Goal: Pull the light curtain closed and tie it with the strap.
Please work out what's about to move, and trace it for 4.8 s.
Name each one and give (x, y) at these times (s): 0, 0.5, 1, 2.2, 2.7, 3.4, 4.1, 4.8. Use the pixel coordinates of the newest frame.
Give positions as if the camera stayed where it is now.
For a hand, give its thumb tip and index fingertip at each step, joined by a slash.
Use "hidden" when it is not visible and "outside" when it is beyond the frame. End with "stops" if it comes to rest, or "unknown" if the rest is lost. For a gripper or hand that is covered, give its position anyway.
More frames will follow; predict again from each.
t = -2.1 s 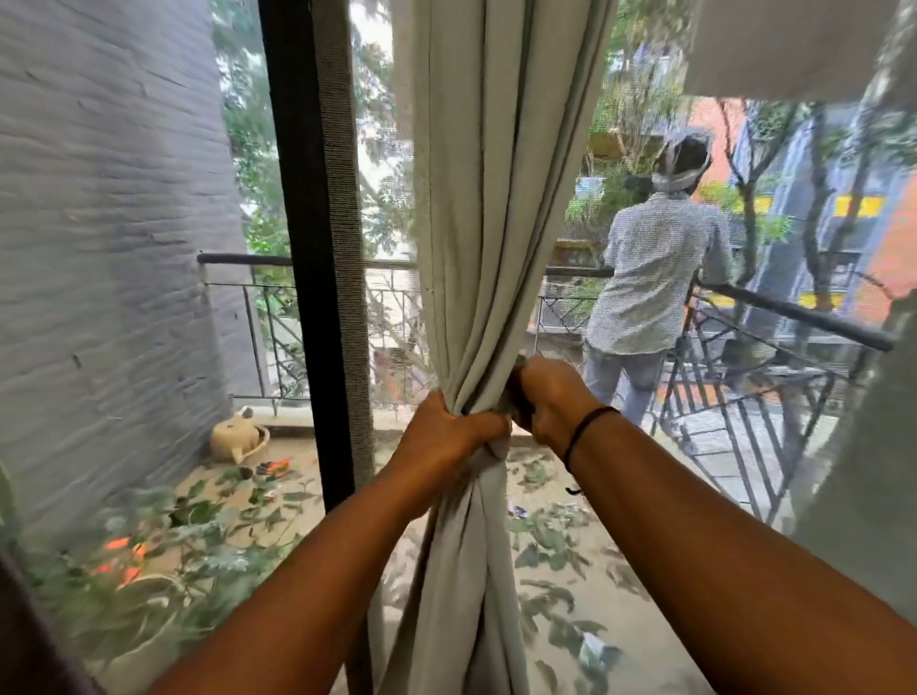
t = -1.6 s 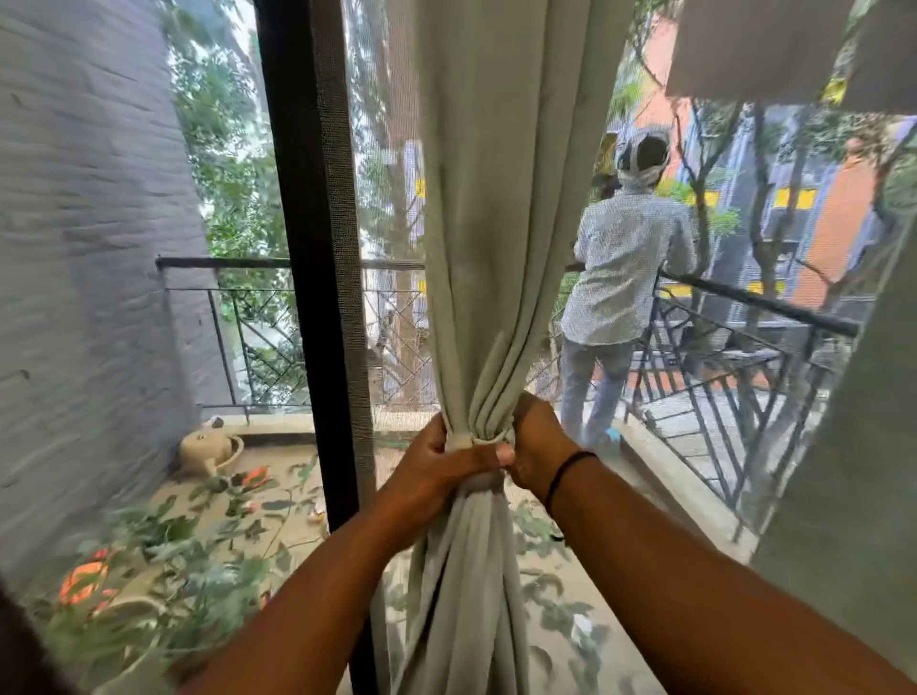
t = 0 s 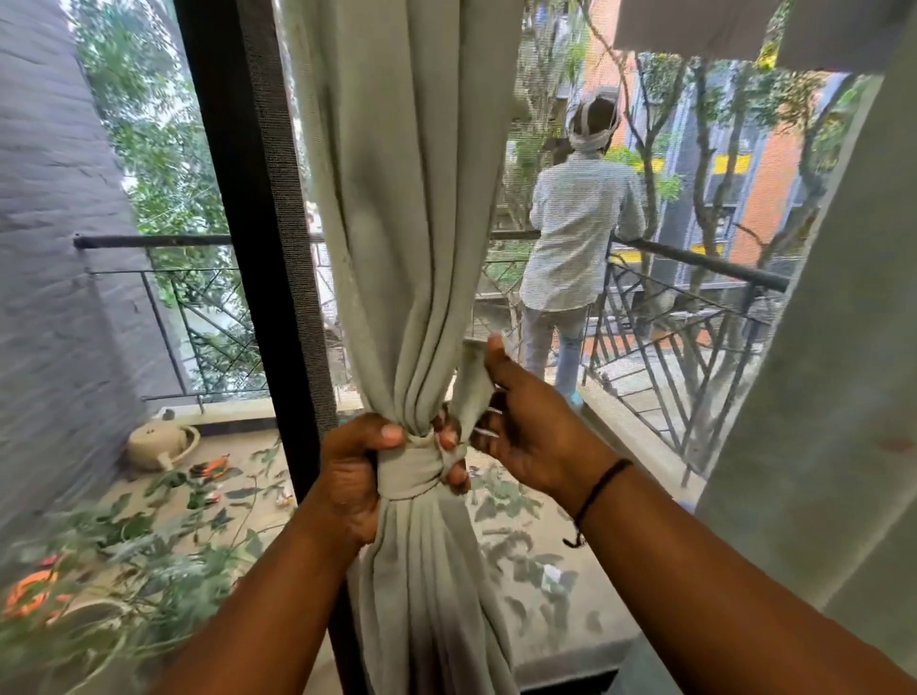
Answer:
light grey-green curtain: (413, 322) (425, 319) (437, 315) (373, 297) (357, 310) (385, 312) (451, 359) (432, 455)
light fabric curtain strap: (423, 456) (440, 447) (456, 438) (524, 372) (506, 376) (387, 423) (466, 443) (466, 443)

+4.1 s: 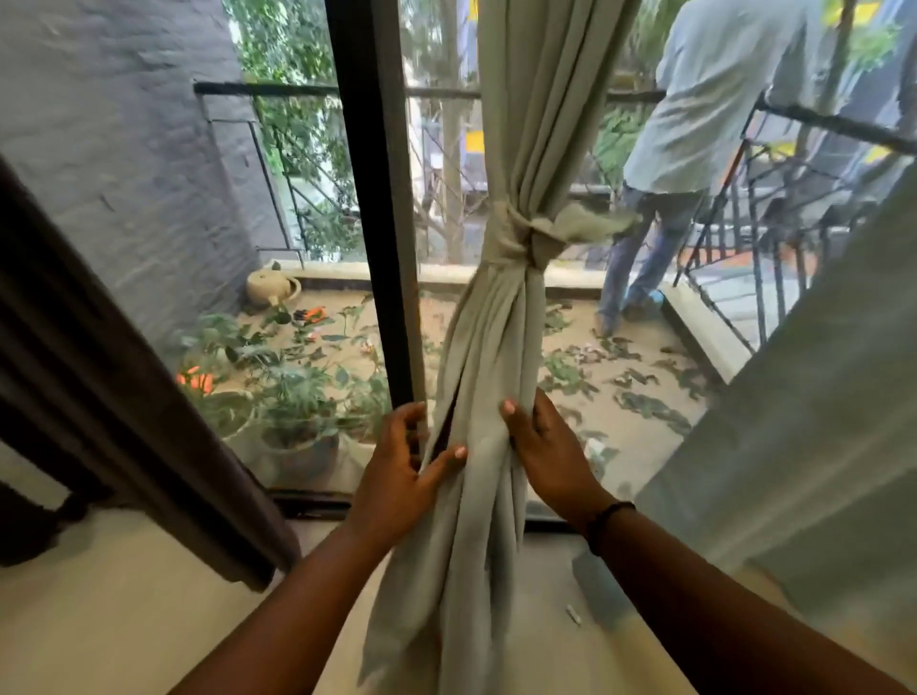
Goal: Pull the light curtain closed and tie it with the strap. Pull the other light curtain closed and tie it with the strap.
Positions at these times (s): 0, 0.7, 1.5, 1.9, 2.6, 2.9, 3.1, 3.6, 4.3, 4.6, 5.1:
light grey-green curtain: (527, 172) (496, 267) (491, 298) (537, 261) hidden hidden hidden hidden hidden hidden hidden
light grey-green curtain: (810, 416) (810, 416) (810, 416) (810, 416) outside outside outside outside outside outside outside
left hand: (463, 450)/(431, 407) (418, 462)/(409, 461) (414, 484)/(393, 480) (553, 557)/(537, 541) outside outside unknown
right hand: (504, 399)/(500, 380) (526, 467)/(531, 473) (495, 534)/(511, 490) (634, 549)/(641, 500) outside outside outside unknown

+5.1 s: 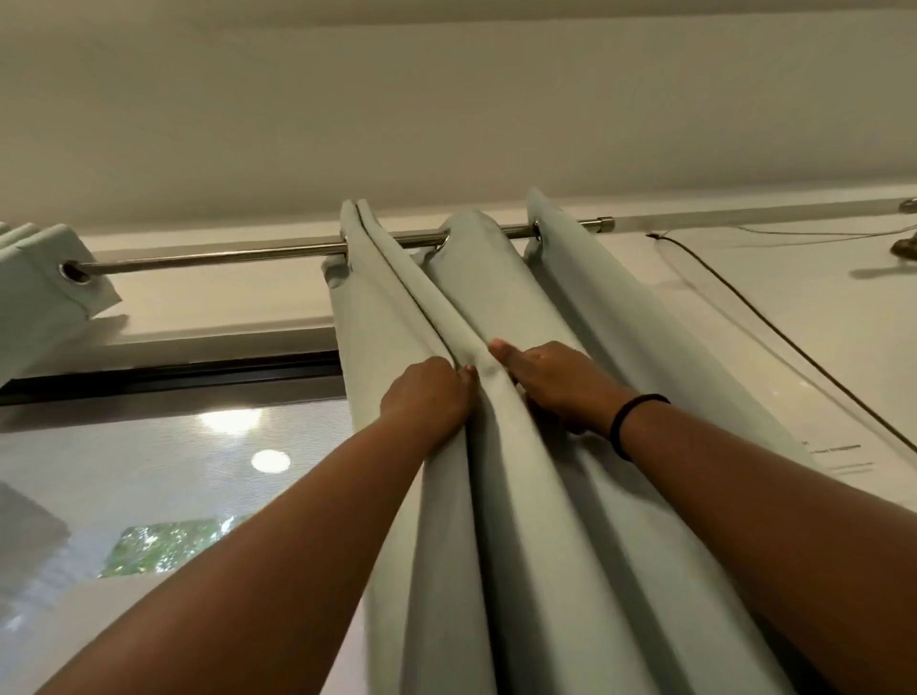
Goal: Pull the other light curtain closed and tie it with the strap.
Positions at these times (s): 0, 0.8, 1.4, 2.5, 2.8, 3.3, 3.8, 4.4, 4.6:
light grey-green curtain: (537, 530) (424, 502) (394, 503) (649, 488) (734, 514) (533, 517) (425, 518) (453, 651) outside
left hand: (466, 360)/(446, 376) (326, 348)/(305, 367) (315, 346)/(295, 363) (558, 305)/(540, 299) (619, 316)/(608, 309) (478, 336)/(441, 341) (374, 316)/(362, 344) (451, 464)/(428, 435) (451, 526)/(432, 475)
right hand: (491, 342)/(515, 394) (445, 358)/(443, 366) (327, 344)/(351, 379) (710, 344)/(707, 352) (727, 341)/(726, 345) (516, 361)/(519, 367) (392, 347)/(401, 353) (419, 418)/(400, 444) (422, 467)/(403, 495)

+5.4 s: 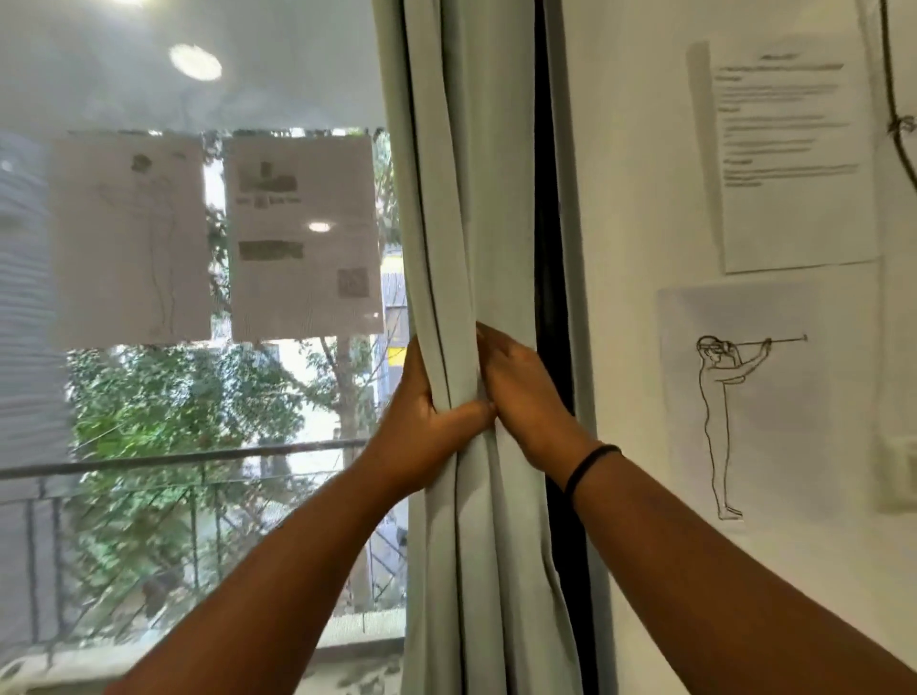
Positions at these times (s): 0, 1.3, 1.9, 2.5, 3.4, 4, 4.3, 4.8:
light grey-green curtain: (473, 373) (364, 501) (357, 493) (362, 480) (477, 480) (511, 516) (503, 537) (470, 517)
light fabric curtain strap: hidden outside (416, 683) (549, 600) (517, 662) outside outside outside
left hand: (502, 407)/(473, 334) (348, 462)/(329, 464) (344, 474)/(365, 472) (319, 544)/(379, 510) (464, 591)/(422, 605) outside/(491, 628) outside/(503, 690) outside/(435, 694)
right hand: (465, 326)/(442, 323) outside outside (476, 577)/(469, 566) (566, 470)/(566, 495) (507, 584)/(561, 492) outside/(471, 651) outside

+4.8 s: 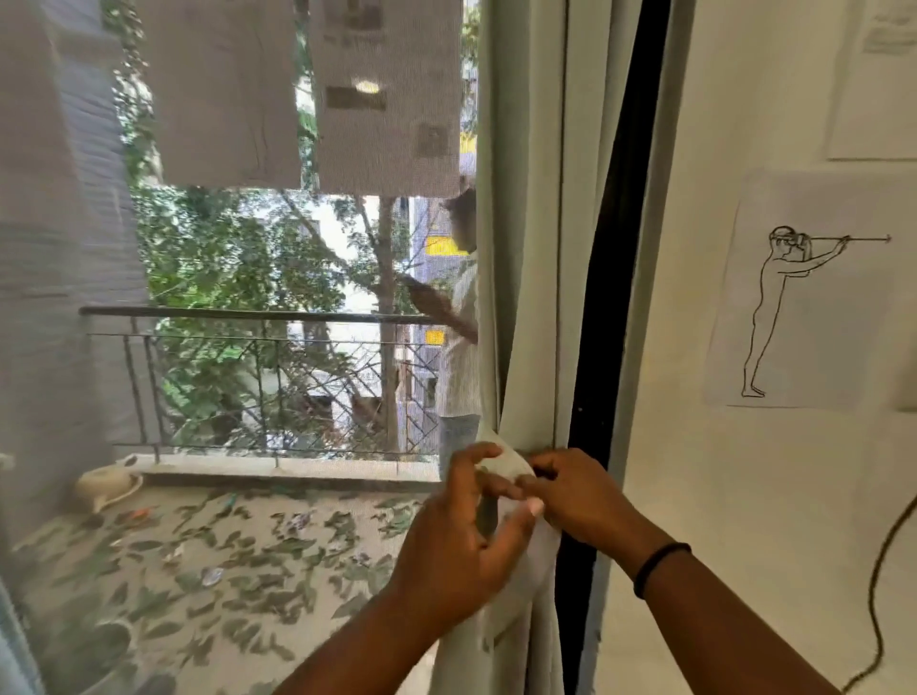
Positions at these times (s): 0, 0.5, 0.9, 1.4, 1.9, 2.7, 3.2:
light grey-green curtain: (533, 351) (560, 367) (593, 374) (543, 359) (512, 366) (518, 355) (493, 361)
light fabric curtain strap: (506, 470) (546, 513) (582, 514) (572, 483) (551, 484) (493, 472) (457, 514)
left hand: (541, 502)/(507, 444) (523, 533)/(515, 425) (606, 597)/(617, 527) (548, 508)/(537, 475) (550, 475)/(529, 470) (469, 462)/(475, 452) (524, 545)/(531, 511)
right hand: (505, 477)/(512, 500) (551, 528)/(550, 537) (590, 509)/(566, 507) (605, 491)/(607, 501) (579, 484)/(581, 450) (528, 431)/(549, 457) (460, 460)/(460, 467)

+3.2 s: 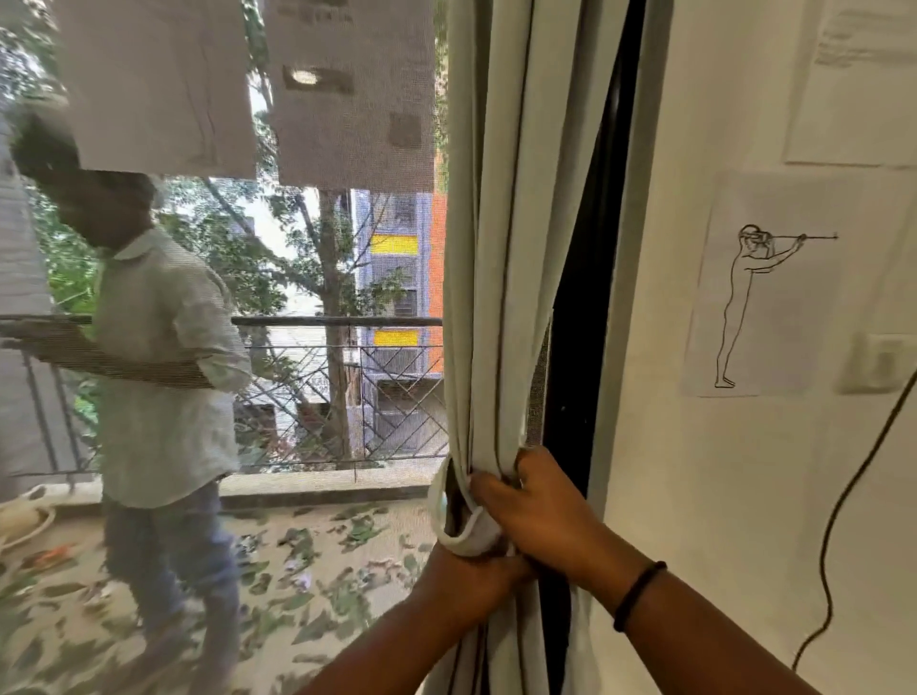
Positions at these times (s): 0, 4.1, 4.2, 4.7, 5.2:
light grey-green curtain: (494, 365) (517, 370) (538, 375) (612, 405) (585, 369)
light fabric curtain strap: (467, 533) (555, 543) (576, 552) (682, 605) (662, 589)
left hand: (541, 559)/(545, 523) (549, 562)/(556, 538) (566, 584)/(570, 557) (643, 534)/(661, 533) (674, 482)/(547, 407)
right hand: (468, 474)/(466, 481) (597, 567)/(605, 538) (630, 576)/(617, 557) (838, 588)/(736, 614) (613, 606)/(650, 616)

